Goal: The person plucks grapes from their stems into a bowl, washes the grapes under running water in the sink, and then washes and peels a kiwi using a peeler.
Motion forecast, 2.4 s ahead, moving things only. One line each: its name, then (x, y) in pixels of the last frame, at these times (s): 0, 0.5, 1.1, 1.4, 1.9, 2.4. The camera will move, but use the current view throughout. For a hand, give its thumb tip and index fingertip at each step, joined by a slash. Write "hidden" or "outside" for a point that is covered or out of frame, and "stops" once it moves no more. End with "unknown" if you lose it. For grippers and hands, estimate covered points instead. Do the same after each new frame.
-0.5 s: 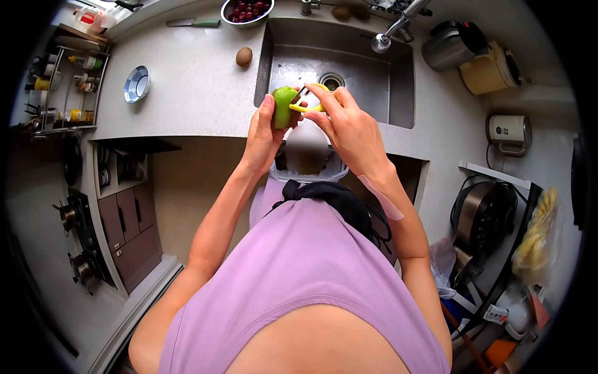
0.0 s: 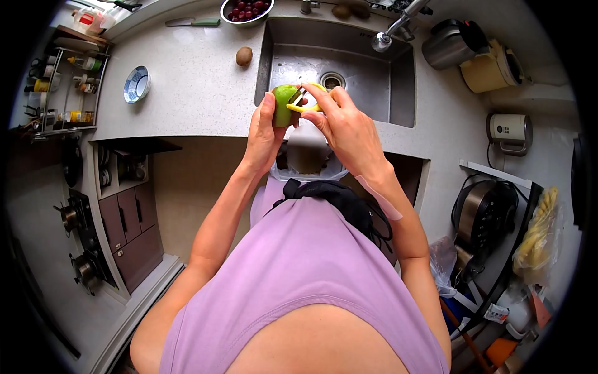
partly peeled green kiwi: (285, 105) (283, 95) (278, 88) (277, 88) (275, 89) (277, 100)
yellow peeler: (306, 98) (300, 98) (295, 101) (294, 103) (294, 108) (317, 130)
left hand: (267, 92)/(298, 90) (262, 87)/(291, 80) (254, 78)/(287, 75) (252, 80)/(285, 79) (250, 86)/(285, 80) (253, 97)/(284, 90)
right hand: (302, 118)/(309, 88) (295, 115)/(306, 86) (290, 119)/(304, 88) (289, 122)/(303, 91) (288, 125)/(301, 97) (307, 142)/(314, 120)

